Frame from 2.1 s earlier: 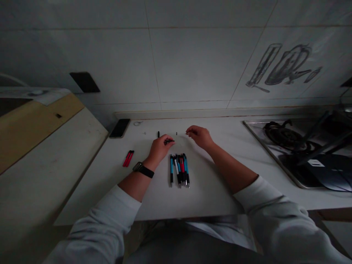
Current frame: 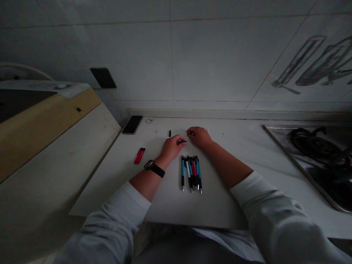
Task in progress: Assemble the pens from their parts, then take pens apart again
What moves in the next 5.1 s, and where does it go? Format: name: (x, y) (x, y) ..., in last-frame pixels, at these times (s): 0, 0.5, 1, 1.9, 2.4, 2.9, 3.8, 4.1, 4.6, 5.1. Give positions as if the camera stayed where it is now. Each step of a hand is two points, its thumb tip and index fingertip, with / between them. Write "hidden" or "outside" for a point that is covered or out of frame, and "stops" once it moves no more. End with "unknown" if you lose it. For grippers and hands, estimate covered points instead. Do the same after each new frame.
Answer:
black pen grip section: (180, 142) (181, 142) (180, 141) (179, 142) (180, 142) (181, 141) (193, 142) stops
left hand: (186, 143)/(185, 142) (186, 144)/(185, 142) (185, 143)/(185, 142) (185, 144)/(184, 142) (185, 144)/(184, 142) (187, 143)/(187, 143) (190, 145)/(190, 143) (188, 145)/(188, 149) stops
right hand: (190, 136)/(187, 133) (193, 137)/(191, 136) (195, 148)/(194, 147) (227, 133)/(224, 132) (227, 132)/(226, 131) (225, 127)/(223, 126) (197, 141)/(197, 149) (197, 142)/(197, 151) (195, 143)/(196, 148) (195, 145)/(195, 148)

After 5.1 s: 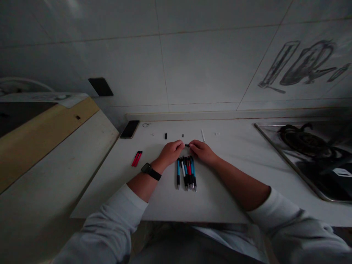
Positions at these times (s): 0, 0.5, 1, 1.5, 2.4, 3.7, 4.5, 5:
black pen grip section: (187, 145) (189, 145) (187, 146) (187, 147) (187, 147) (187, 144) (165, 135) (165, 136)
left hand: (184, 145)/(181, 151) (170, 134)/(167, 143) (152, 131)/(151, 134) unknown

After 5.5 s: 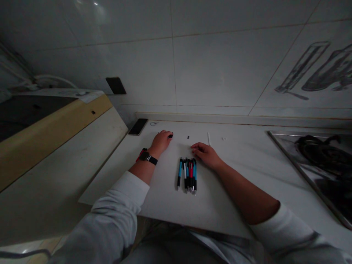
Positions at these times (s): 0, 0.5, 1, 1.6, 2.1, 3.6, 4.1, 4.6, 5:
blue pen barrel: (195, 171) (195, 171) (195, 171) (195, 171) (195, 171) (191, 150) (190, 143) stops
black pen grip section: (195, 185) (195, 185) (195, 185) (195, 185) (195, 185) hidden (201, 145) stops
left hand: (171, 139)/(173, 135) (157, 135)/(158, 130) (159, 134)/(159, 131) (178, 136)/(179, 131) (190, 158)/(191, 155) (189, 151)/(190, 150) (180, 142)/(181, 140) (181, 143)/(182, 142) (182, 145)/(183, 144)
right hand: (193, 151)/(192, 149) (194, 151)/(192, 149) (193, 151)/(192, 149) (196, 157)/(194, 156) (194, 163)/(192, 160) (194, 154)/(193, 148) (199, 146)/(198, 146) (202, 142)/(199, 150) (201, 145)/(200, 151)

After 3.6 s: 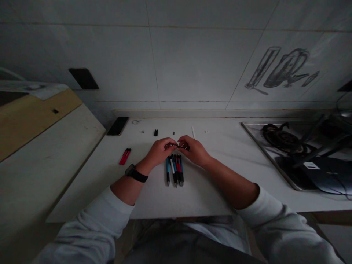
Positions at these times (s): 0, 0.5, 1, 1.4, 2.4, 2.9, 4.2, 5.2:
blue pen barrel: (178, 145) (177, 138) (174, 138) (175, 140) (175, 141) (175, 141) (173, 138) (173, 145)
left hand: (175, 146)/(176, 145) (166, 138)/(167, 136) (167, 140)/(168, 138) (168, 141)/(170, 140) (169, 141)/(170, 140) (169, 142)/(170, 140) (168, 140)/(166, 137) (169, 144)/(170, 142)
right hand: (180, 149)/(179, 143) (185, 140)/(184, 140) (187, 137)/(185, 144) (186, 139)/(186, 145) (184, 143)/(184, 143) (184, 144)/(183, 143) (185, 142)/(183, 143) (185, 145)/(185, 146)

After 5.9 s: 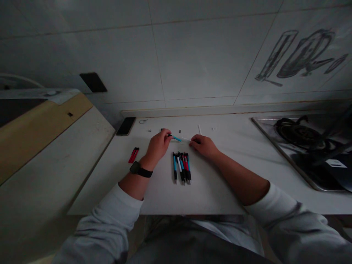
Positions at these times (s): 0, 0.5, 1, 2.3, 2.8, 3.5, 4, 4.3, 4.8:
blue pen barrel: (176, 138) (150, 139) (140, 156) (135, 156) stops
black pen grip section: (196, 142) (196, 141) (196, 141) (196, 140) (189, 142) (175, 134) stops
white pen refill: (185, 141) (185, 140) (186, 140) (186, 139) (192, 132) (177, 124) (176, 125) (177, 127) (179, 128)
left hand: (172, 138)/(172, 135) (146, 132)/(144, 130) (144, 148)/(143, 148) (138, 149)/(139, 147) (183, 144)/(182, 141) (177, 138)/(176, 136) (176, 139)/(175, 138) (178, 140)/(176, 139) (178, 141)/(176, 140)
right hand: (192, 143)/(191, 144) (192, 143)/(191, 144) (192, 143)/(192, 144) (191, 142)/(191, 143) (189, 139)/(189, 139) (184, 144)/(181, 144) (202, 131)/(198, 131) (225, 123)/(223, 121) (220, 129)/(218, 127)

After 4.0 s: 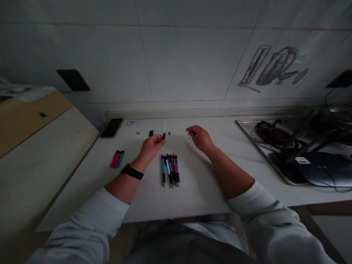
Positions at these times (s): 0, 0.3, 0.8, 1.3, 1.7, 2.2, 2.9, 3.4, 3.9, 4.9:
black pen grip section: (164, 136) (165, 138) (165, 139) (166, 140) (169, 142) (168, 144) (164, 144) stops
white pen refill: (165, 128) (166, 129) (168, 130) (168, 131) (175, 135) (179, 141) (185, 134) (205, 115) (192, 132) (192, 134)
left hand: (166, 141)/(164, 140) (167, 143)/(165, 141) (167, 144)/(165, 142) (168, 144)/(166, 142) (170, 146)/(169, 143) (172, 147)/(173, 144) (170, 144)/(171, 143) stops
right hand: (190, 133)/(187, 133) (213, 126)/(211, 124) (208, 131)/(206, 130) (207, 131)/(205, 130) (197, 129)/(195, 125) (179, 141)/(178, 141) (183, 136)/(181, 136) (202, 114)/(201, 115) (191, 128)/(191, 128) (193, 131)/(192, 130)

